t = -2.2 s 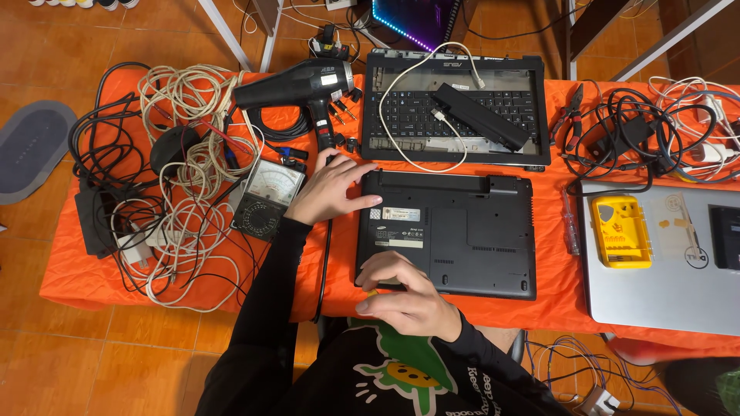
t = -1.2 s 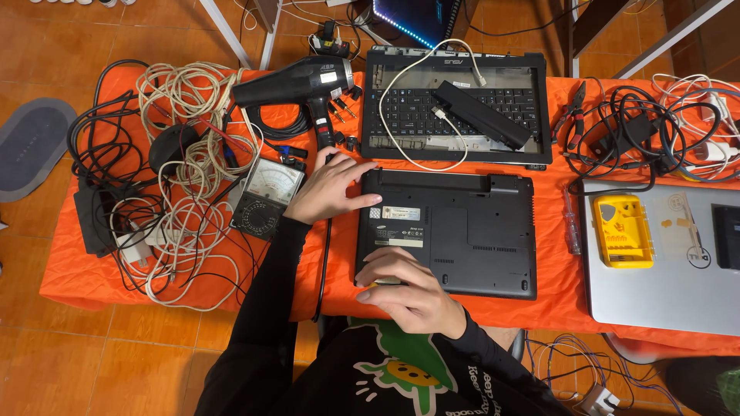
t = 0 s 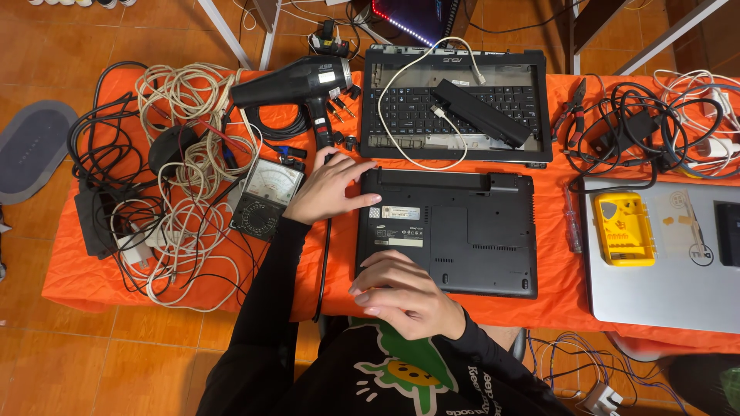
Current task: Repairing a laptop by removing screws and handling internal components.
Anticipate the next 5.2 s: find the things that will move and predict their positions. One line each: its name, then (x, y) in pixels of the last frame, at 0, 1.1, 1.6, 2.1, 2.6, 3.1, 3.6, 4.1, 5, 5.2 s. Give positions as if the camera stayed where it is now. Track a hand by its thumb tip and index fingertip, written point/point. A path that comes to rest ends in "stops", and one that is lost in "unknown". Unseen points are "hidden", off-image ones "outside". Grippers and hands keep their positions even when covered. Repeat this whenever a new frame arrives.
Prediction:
yellow and red screwdriver: (365, 292) (372, 288) (371, 285) (376, 287) (378, 292) (376, 289) (379, 288) (374, 269) (380, 266) (383, 263)
right hand: (365, 311)/(360, 301) (366, 308)/(363, 300) (371, 302)/(362, 296) (370, 306)/(364, 300) (366, 309)/(363, 307) (376, 294)/(366, 299) (373, 304)/(366, 302) (373, 284)/(362, 281) (378, 285)/(371, 275) (381, 283)/(373, 273)

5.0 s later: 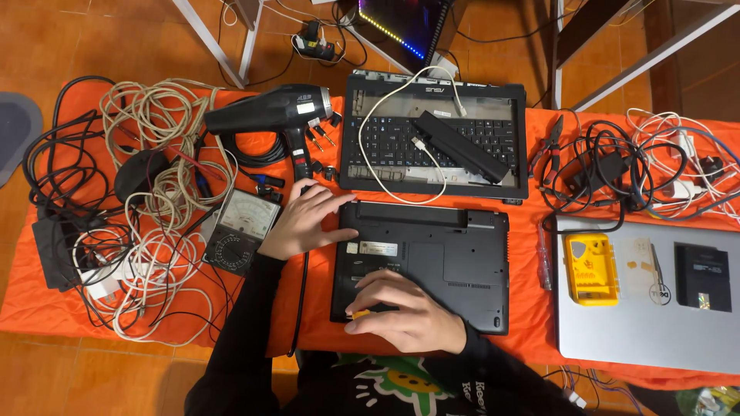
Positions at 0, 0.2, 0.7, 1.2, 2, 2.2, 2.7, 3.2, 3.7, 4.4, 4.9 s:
right hand: (359, 332)/(352, 325) (362, 329)/(353, 322) (359, 337)/(348, 331) (356, 342)/(344, 337) (353, 345)/(342, 340) (355, 342)/(344, 338) (356, 335)/(344, 333) (348, 338)/(337, 329) stops

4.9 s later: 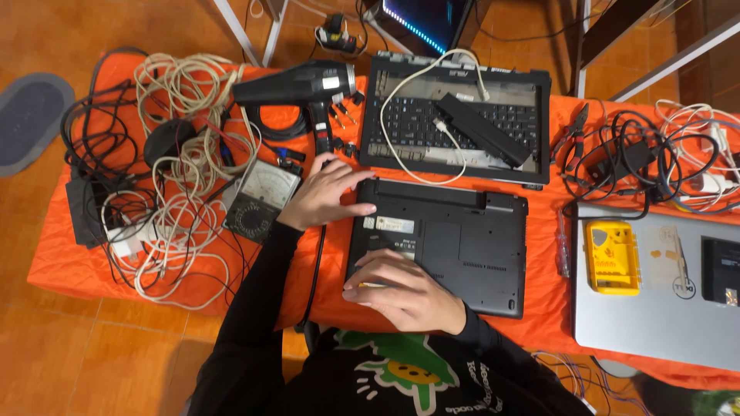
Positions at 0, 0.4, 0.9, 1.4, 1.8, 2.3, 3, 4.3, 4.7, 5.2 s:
left hand: (373, 214)/(372, 174) (374, 212)/(372, 174) (374, 213)/(371, 174) (376, 212)/(373, 173) (375, 212)/(373, 173) (376, 215)/(374, 175) (377, 217)/(376, 178) (380, 207)/(377, 174) (379, 200)/(381, 178) (376, 201)/(379, 175)
right hand: (359, 306)/(351, 294) (357, 309)/(350, 299) (367, 307)/(359, 295) (363, 306)/(355, 296) (365, 304)/(356, 294) (369, 300)/(360, 292) (370, 297)/(362, 287) (370, 281)/(365, 268) (370, 283)/(362, 265) (379, 283)/(371, 262)

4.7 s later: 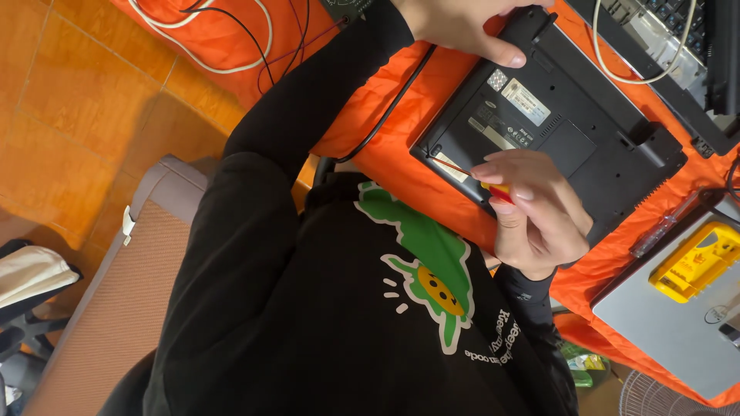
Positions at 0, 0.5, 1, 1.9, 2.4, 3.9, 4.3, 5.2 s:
yellow and red screwdriver: (493, 188) (502, 192) (482, 192) (465, 189) (470, 196) (473, 186) (485, 191) (494, 192)
left hand: (518, 63)/(539, 25) (507, 60)/(538, 19) (506, 60)/(537, 22) (511, 64)/(537, 18) (514, 62)/(540, 20) (520, 50)/(553, 4) (520, 52)/(553, 3) unknown
right hand: (498, 203)/(519, 181) (504, 207)/(534, 186) (486, 204)/(501, 185) (452, 204)/(449, 208) (457, 202)/(457, 205) (482, 193)/(490, 187) (490, 202)/(505, 190) (506, 203)/(521, 186)

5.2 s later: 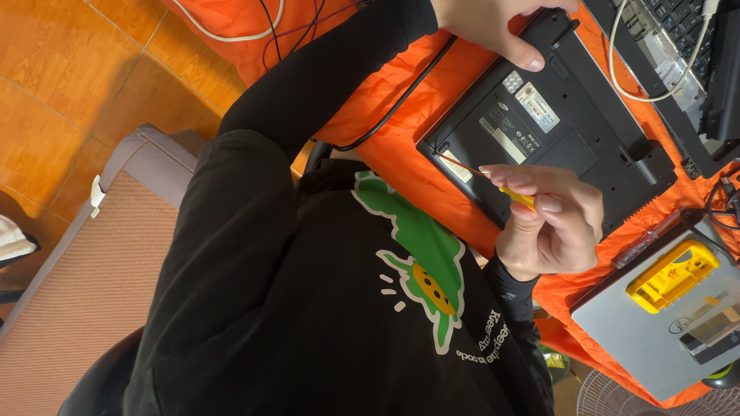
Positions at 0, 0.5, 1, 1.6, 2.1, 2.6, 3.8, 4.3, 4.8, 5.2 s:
yellow and red screwdriver: (513, 194) (527, 201) (666, 233) (738, 373) (719, 358) (702, 354) (545, 274) (537, 250) (497, 250) (489, 246)
right hand: (524, 206)/(541, 190) (534, 216)/(556, 200) (672, 251)/(730, 250) outside (722, 371)/outside (706, 365)/(735, 382) (549, 293)/(591, 296) (528, 268)/(562, 264) (488, 253)/(500, 260) (463, 255)/(466, 259)

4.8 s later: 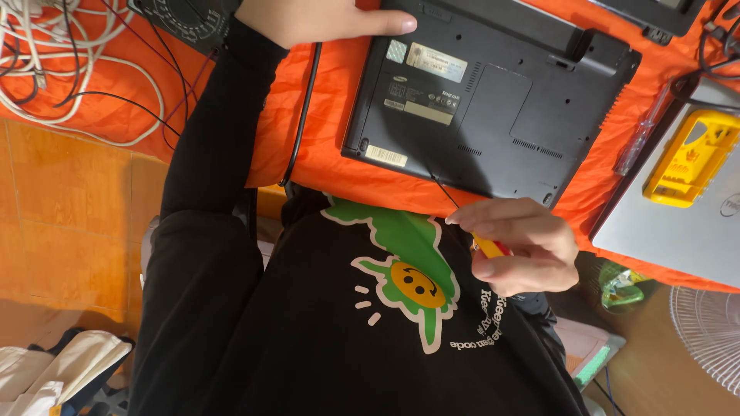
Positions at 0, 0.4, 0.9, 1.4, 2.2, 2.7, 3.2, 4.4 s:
yellow and red screwdriver: (483, 243) (463, 250) (470, 264) (491, 249) (506, 259) (513, 244) (493, 242) (504, 246)
left hand: (395, 28)/(365, 24) (401, 34)/outside (404, 37)/outside outside outside outside outside outside
right hand: (477, 248)/(488, 255) (440, 268)/(438, 277) (460, 296)/(449, 283) (474, 262)/(486, 264) (492, 246)/(509, 271) (491, 234)/(522, 256) (473, 251)/(495, 264) (476, 259)/(486, 258)

